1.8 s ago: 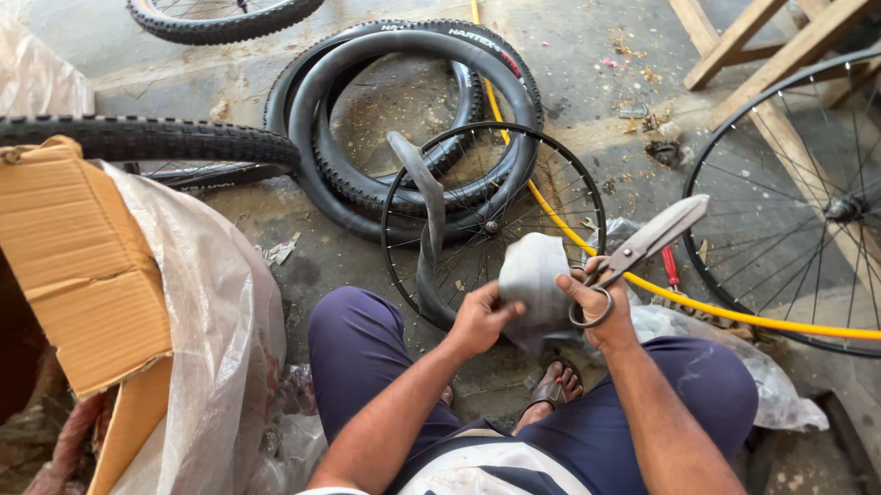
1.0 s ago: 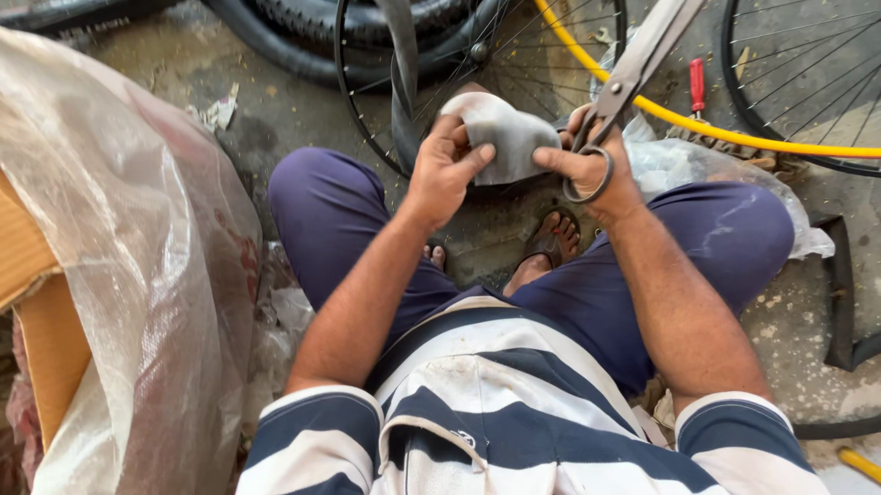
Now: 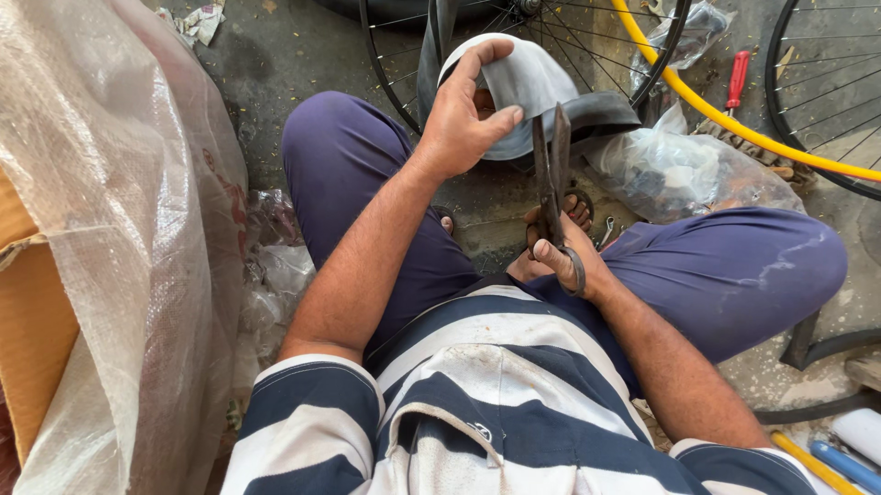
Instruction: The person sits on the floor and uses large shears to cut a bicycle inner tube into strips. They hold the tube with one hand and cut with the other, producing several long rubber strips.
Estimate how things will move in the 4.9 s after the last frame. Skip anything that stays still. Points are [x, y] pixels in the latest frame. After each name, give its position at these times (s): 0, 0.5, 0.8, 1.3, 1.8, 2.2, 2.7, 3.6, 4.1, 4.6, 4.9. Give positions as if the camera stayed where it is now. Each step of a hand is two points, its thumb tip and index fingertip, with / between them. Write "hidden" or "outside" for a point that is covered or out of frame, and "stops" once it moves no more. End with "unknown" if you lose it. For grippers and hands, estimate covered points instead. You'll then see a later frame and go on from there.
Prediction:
large metal shears: [553, 199] [554, 204] [565, 194] [666, 170] [677, 173] [670, 187] [554, 211] [544, 190] [546, 191] [541, 195] [538, 194]
slit gray rubber inner tube: [520, 85] [529, 89] [535, 90] [560, 113] [577, 115] [556, 112] [531, 65] [548, 95] [551, 95] [547, 90] [536, 98]
left hand: [518, 116]/[508, 47] [526, 126]/[528, 52] [527, 131]/[526, 57] [550, 162]/[563, 87] [566, 176]/[582, 102] [565, 168]/[567, 100] [515, 98]/[510, 33] [526, 147]/[542, 62] [526, 148]/[541, 63] [524, 137]/[530, 66] [520, 145]/[529, 66]
right hand: [539, 249]/[528, 222] [539, 251]/[529, 227] [538, 233]/[544, 224] [575, 184]/[601, 175] [577, 180]/[603, 172] [576, 187]/[606, 176] [550, 258]/[529, 239] [535, 231]/[522, 220] [539, 233]/[521, 222] [526, 229]/[528, 241] [531, 234]/[521, 238]

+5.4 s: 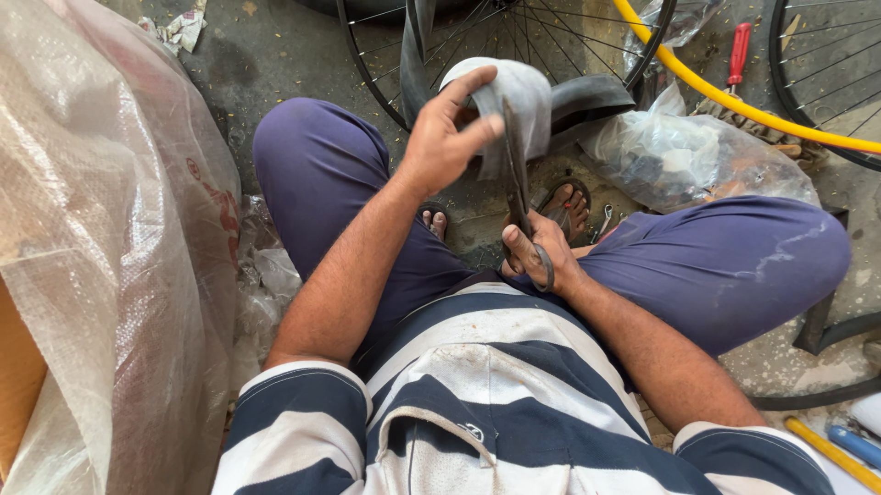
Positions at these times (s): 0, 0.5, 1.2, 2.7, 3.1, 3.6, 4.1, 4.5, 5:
large metal shears: [519, 193] [517, 196] [517, 197] [519, 195] [516, 200] [510, 202] [505, 212] [516, 200] [520, 197]
slit gray rubber inner tube: [515, 99] [521, 105] [524, 109] [525, 111] [509, 103] [497, 99] [491, 91] [509, 99] [515, 102]
left hand: [497, 128]/[494, 67] [500, 158]/[500, 75] [502, 160]/[500, 79] [499, 157]/[494, 86] [491, 158]/[490, 84] [484, 130]/[483, 83] [469, 123]/[472, 78] [489, 154]/[488, 81] [491, 157]/[485, 84]
right hand: [507, 230]/[505, 241] [511, 233]/[504, 236] [510, 234]/[504, 230] [507, 230]/[508, 234] [505, 240]/[504, 227] [495, 239]/[506, 241] [514, 247]/[500, 256] [523, 243]/[498, 242] [509, 235]/[511, 237]

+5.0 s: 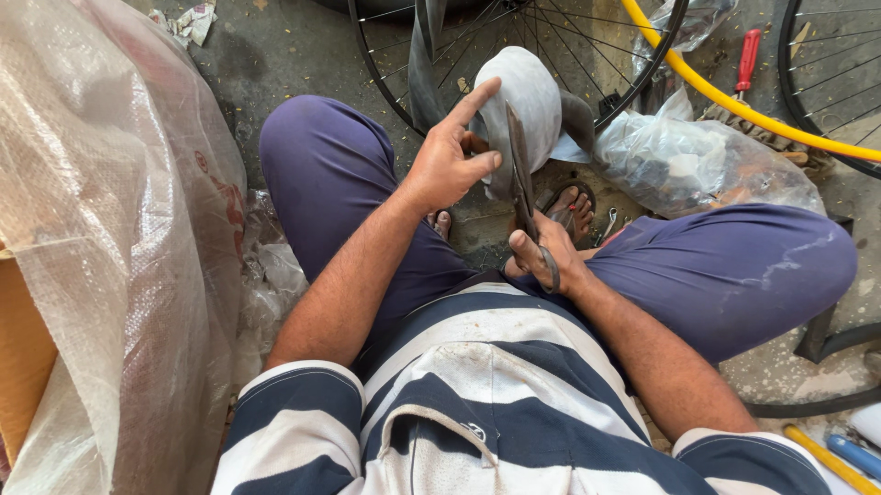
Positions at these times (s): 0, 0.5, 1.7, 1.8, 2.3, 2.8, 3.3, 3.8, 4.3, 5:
slit gray rubber inner tube: [522, 102] [523, 107] [521, 103] [524, 107] [525, 114] [516, 108] [513, 112] [517, 109] [503, 91] [509, 99]
left hand: [497, 156]/[492, 83] [500, 166]/[499, 89] [500, 160]/[496, 84] [502, 165]/[499, 89] [495, 162]/[500, 95] [490, 152]/[486, 77] [485, 130]/[487, 81] [494, 131]/[494, 84] [493, 132]/[489, 67] [484, 156]/[491, 62]

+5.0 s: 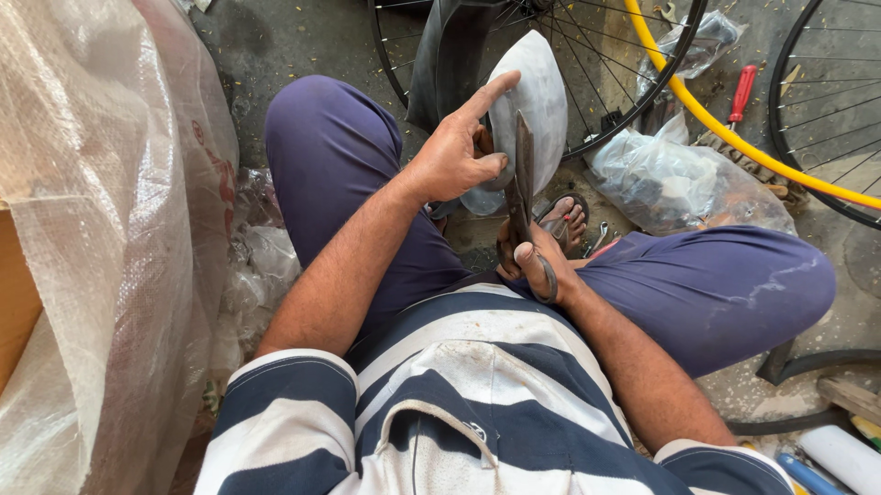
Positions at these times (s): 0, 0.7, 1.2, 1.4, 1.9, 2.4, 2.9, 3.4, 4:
large metal shears: [522, 205] [527, 201] [550, 211] [549, 208] [534, 203] [518, 214] [514, 215] stops
slit gray rubber inner tube: [529, 107] [537, 120] [581, 87] [595, 69] [549, 109] [519, 115] [499, 112] [505, 130] [504, 138]
left hand: [497, 160]/[515, 69] [508, 176]/[513, 82] [531, 152]/[541, 60] [541, 153]/[558, 28] [522, 172]/[517, 81] [500, 154]/[494, 83] [489, 153]/[481, 86] [488, 183]/[485, 99] [491, 179]/[486, 103]
right hand: [524, 246]/[503, 243] [521, 239]/[509, 243] [516, 264]/[522, 234] [526, 268]/[521, 237] [529, 250]/[511, 238] [509, 256]/[510, 248] [500, 252]/[508, 250] [509, 252]/[504, 250] [507, 256]/[506, 250]

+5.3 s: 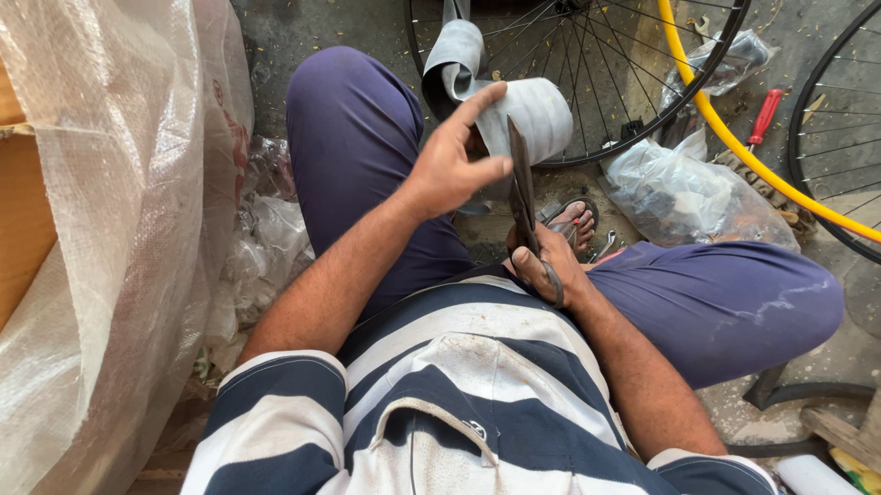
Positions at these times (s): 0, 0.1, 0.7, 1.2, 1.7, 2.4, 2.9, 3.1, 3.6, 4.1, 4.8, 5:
large metal shears: [523, 210] [522, 213] [547, 205] [535, 204] [530, 205] [548, 203] [537, 205] [540, 203] [533, 204] [522, 209] [535, 214] [534, 208]
slit gray rubber inner tube: [526, 118] [519, 120] [560, 89] [538, 94] [532, 107] [573, 88] [551, 95] [553, 99] [540, 102] [522, 99] [545, 108] [543, 102]
left hand: [503, 161]/[500, 86] [498, 145]/[498, 83] [532, 159]/[555, 38] [512, 128]/[524, 51] [507, 148]/[516, 77] [541, 161]/[552, 43] [521, 132]/[527, 45] [518, 161]/[531, 55] [516, 156]/[520, 64] [501, 142]/[501, 64] [525, 181]/[529, 75] [523, 168]/[522, 77]
right hand: [516, 249]/[516, 252] [510, 251]/[515, 251] [548, 260]/[521, 230] [519, 247]/[521, 245] [515, 243]/[515, 246] [548, 262]/[517, 234] [521, 250]/[520, 244] [530, 252]/[518, 238] [522, 249]/[515, 240] [515, 252]/[510, 251] [528, 262]/[517, 245] [521, 253]/[515, 250]

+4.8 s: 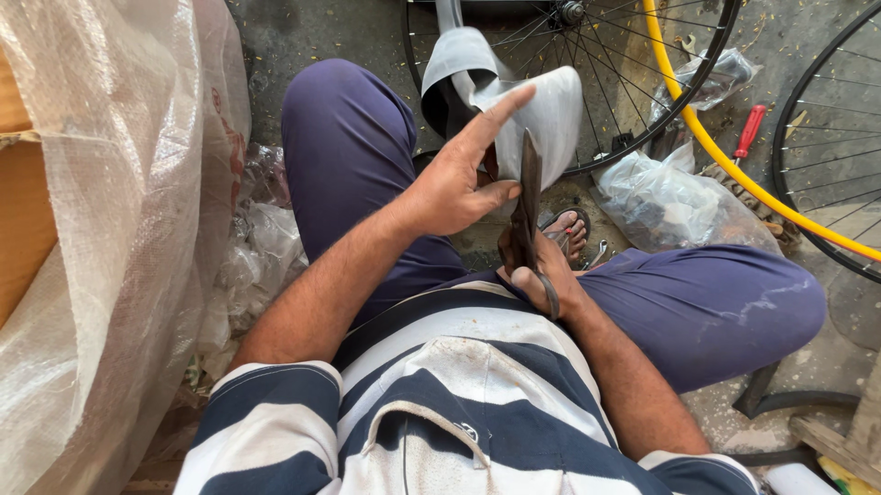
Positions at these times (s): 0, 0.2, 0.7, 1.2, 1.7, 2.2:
left hand: [517, 191]/[522, 89] [516, 178]/[515, 91] [507, 173]/[511, 92] [513, 187]/[521, 91] [505, 175]/[516, 83] [506, 170]/[515, 86]

